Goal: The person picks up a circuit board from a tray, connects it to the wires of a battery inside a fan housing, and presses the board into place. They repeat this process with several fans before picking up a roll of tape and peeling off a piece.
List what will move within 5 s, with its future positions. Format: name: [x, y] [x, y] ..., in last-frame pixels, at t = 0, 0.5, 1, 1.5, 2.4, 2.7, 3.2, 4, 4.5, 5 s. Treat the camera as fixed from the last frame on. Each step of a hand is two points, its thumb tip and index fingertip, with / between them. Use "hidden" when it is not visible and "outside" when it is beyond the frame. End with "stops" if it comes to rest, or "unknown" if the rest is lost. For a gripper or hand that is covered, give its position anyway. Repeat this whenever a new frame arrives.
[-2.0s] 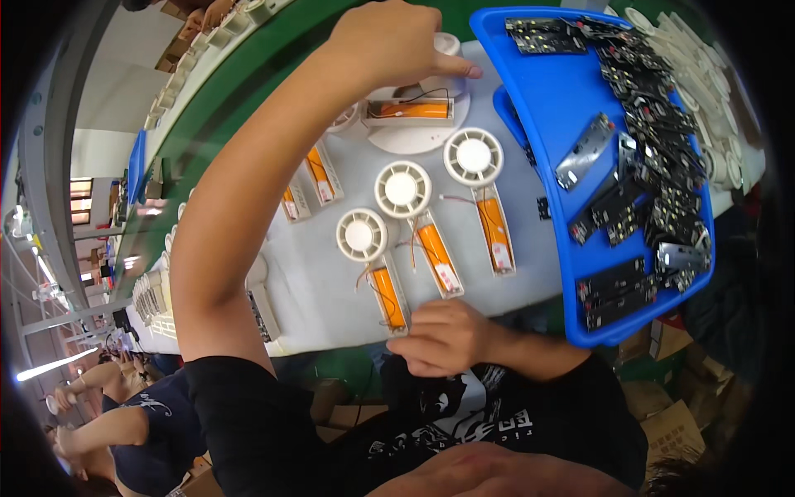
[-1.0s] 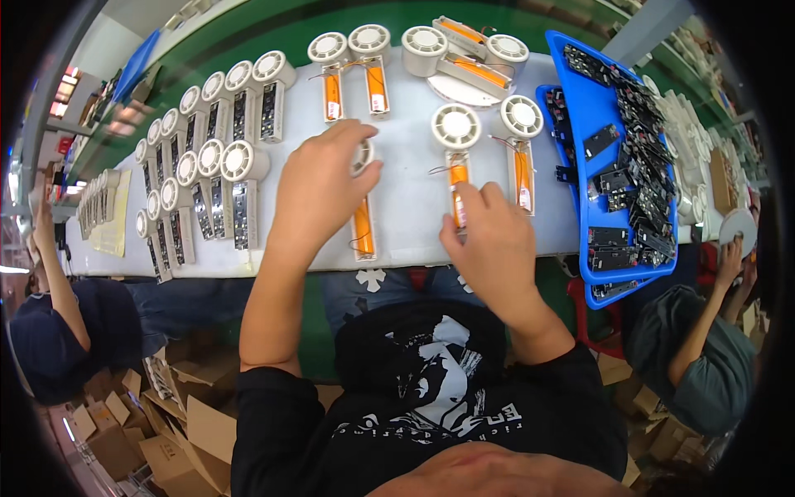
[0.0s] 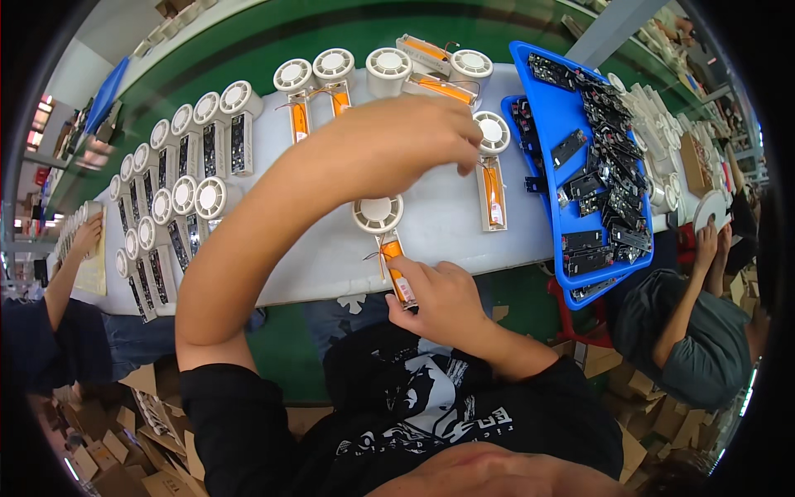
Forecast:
white fan housing with orange battery: [378, 172] [426, 145] stops
white fan housing with orange battery: [389, 245] [375, 265] [354, 241] [342, 235] stops
black circuit board: hidden hidden hidden [639, 244] [338, 287] [311, 263] [316, 243] [329, 247] [336, 250] [337, 274]
left hand: [425, 152]/[460, 155] [428, 204]/[463, 195] [362, 223]/[364, 192] [350, 226]/[332, 186] [351, 288]/[360, 256] [307, 257]/[325, 224] [306, 242]/[339, 228] [326, 252]/[337, 230] [329, 260]/[344, 239] [349, 277]/[349, 248]
right hand: [394, 297]/[394, 261] [374, 295]/[374, 254] [590, 201]/[579, 170] [597, 230]/[609, 218] [362, 259]/[347, 247] [359, 253]/[352, 240] [352, 237]/[340, 228] [345, 241]/[342, 232] [349, 249]/[337, 234] [363, 259]/[341, 247]

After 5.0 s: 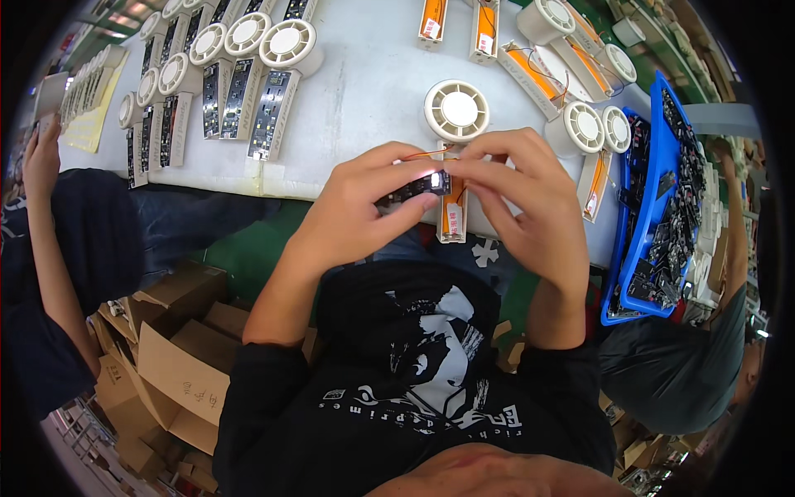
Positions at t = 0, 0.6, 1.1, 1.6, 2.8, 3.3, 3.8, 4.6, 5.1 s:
black circuit board: [414, 190] [421, 168] [415, 161] [408, 178] [430, 198] [498, 200] [512, 177] [483, 196] [491, 189]
left hand: [427, 199]/[440, 166] [417, 177]/[432, 159] [409, 159]/[432, 147] [416, 166]/[428, 145] [433, 207]/[443, 154] [457, 140]/[497, 127] [456, 153]/[494, 131] [457, 145]/[489, 97] [445, 145]/[477, 71]
right hand: [463, 187]/[453, 161] [453, 152]/[455, 135] [446, 161]/[449, 149] [444, 159]/[448, 152] [462, 206]/[471, 178] [505, 189]/[510, 173] [485, 177]/[505, 164] [471, 223]/[488, 192] [481, 201]/[493, 169]

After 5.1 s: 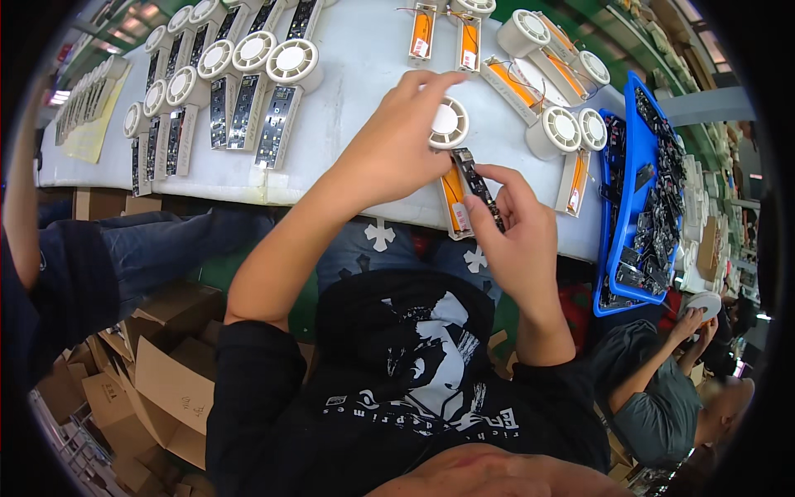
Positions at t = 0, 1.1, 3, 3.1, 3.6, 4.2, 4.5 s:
white fan housing with orange battery: [451, 162] [430, 144] outside [357, 3] stops
white fan housing with orange battery: [424, 22] [424, 22] [424, 22] outside [417, 44] [408, 83] [416, 112]
black circuit board: [478, 189] [419, 177] hidden hidden [349, 18] stops
left hand: [435, 152]/[460, 83] [422, 158]/[414, 99] [348, 21]/[345, 8] [391, 21]/[388, 3] [409, 99]/[405, 54] [397, 141]/[398, 97] [424, 180]/[423, 129]
right hand: [470, 202]/[479, 172] [420, 227]/[424, 161] [433, 199]/[427, 177] [432, 199]/[426, 179] [436, 196]/[428, 178] [647, 216]/[654, 198] [645, 180]/[655, 156]

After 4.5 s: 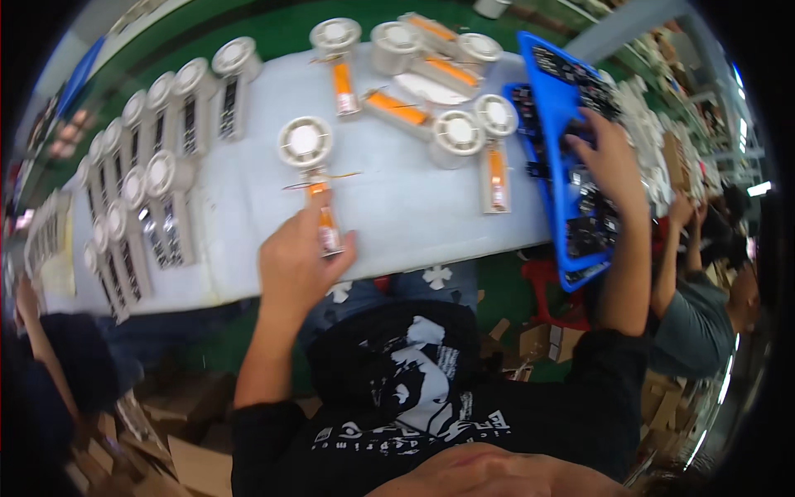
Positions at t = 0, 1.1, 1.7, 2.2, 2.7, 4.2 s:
white fan housing with orange battery: [314, 179] [338, 190] stops
black circuit board: [580, 132] [266, 226] [307, 233] [311, 242] [338, 232] [316, 216]
left hand: [350, 233]/[329, 190] [253, 212]/[268, 181] [303, 218]/[316, 192] [317, 231]/[326, 208] [347, 243]/[345, 217] [318, 216]/[322, 197]
right hand: [579, 139]/[582, 109] [332, 212]/[324, 202] [330, 202]/[321, 189] [339, 210]/[327, 198] [371, 199]/[358, 172] [338, 199]/[323, 184]

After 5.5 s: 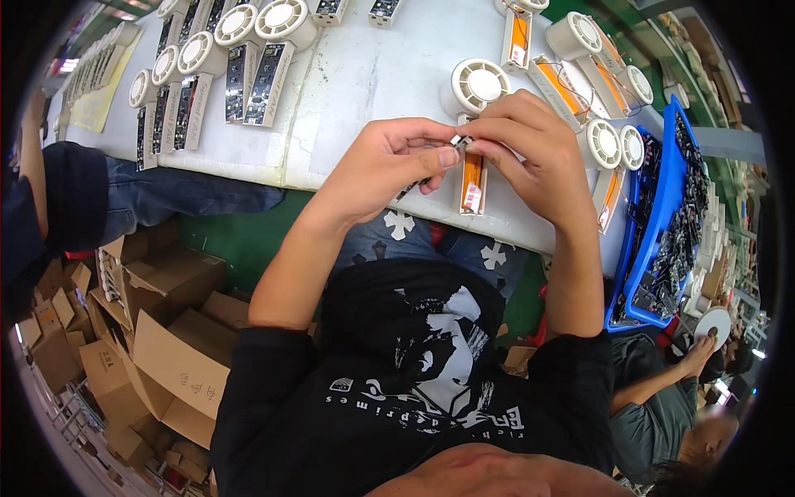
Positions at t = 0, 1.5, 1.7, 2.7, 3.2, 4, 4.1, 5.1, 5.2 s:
white fan housing with orange battery: [476, 127] [479, 133] [485, 135] [482, 133] [481, 133] [473, 125] [471, 124] [314, 59] [324, 54]
black circuit board: [429, 168] [501, 177] [540, 154] [504, 187] [505, 172] [469, 164] [468, 162] [308, 85] [315, 80]
left hand: [454, 155]/[466, 142] [487, 116]/[516, 87] [483, 131]/[514, 93] [445, 145]/[472, 134] [455, 136]/[464, 85] [471, 134]/[468, 47] [468, 124]/[461, 45] [313, 96]/[308, 78] [319, 92]/[316, 73]
right hand: [478, 146]/[468, 124] [508, 188]/[510, 169] [505, 159]/[519, 142] [482, 197]/[507, 166] [489, 191]/[507, 149] [467, 211]/[479, 139] [464, 208]/[476, 146] [511, 181]/[503, 173] [508, 185]/[503, 177]

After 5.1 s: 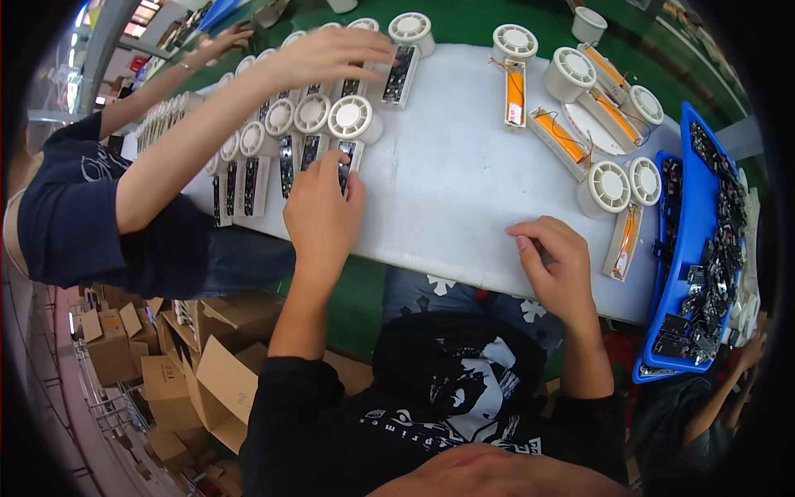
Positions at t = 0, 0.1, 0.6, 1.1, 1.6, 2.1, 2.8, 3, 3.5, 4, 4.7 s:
white fan housing with orange battery: [589, 25] [589, 25] [589, 25] [553, 11] [529, 53] [483, 78] [476, 78] stops
white fan housing with orange battery: hidden outside outside outside outside outside [283, 14] [279, 22] outside [414, 50] [421, 61]
left hand: [350, 176]/[343, 162] [352, 174]/[347, 159] [587, 46]/[572, 33] [561, 26]/[534, 9] [466, 20]/[496, 12] [445, 53]/[464, 51] [283, 20]/[270, 18] [286, 25]/[270, 27] outside [392, 23]/[431, 30] [411, 30]/[449, 20]
right hand: [523, 238]/[515, 231] [521, 242]/[514, 235] [505, 251]/[506, 246] [502, 250]/[503, 244] [504, 257]/[501, 253] [506, 255]/[504, 249] [506, 275]/[503, 263] [504, 277]/[502, 262] [504, 257]/[502, 248] [501, 245]/[500, 240] [497, 246]/[497, 240]

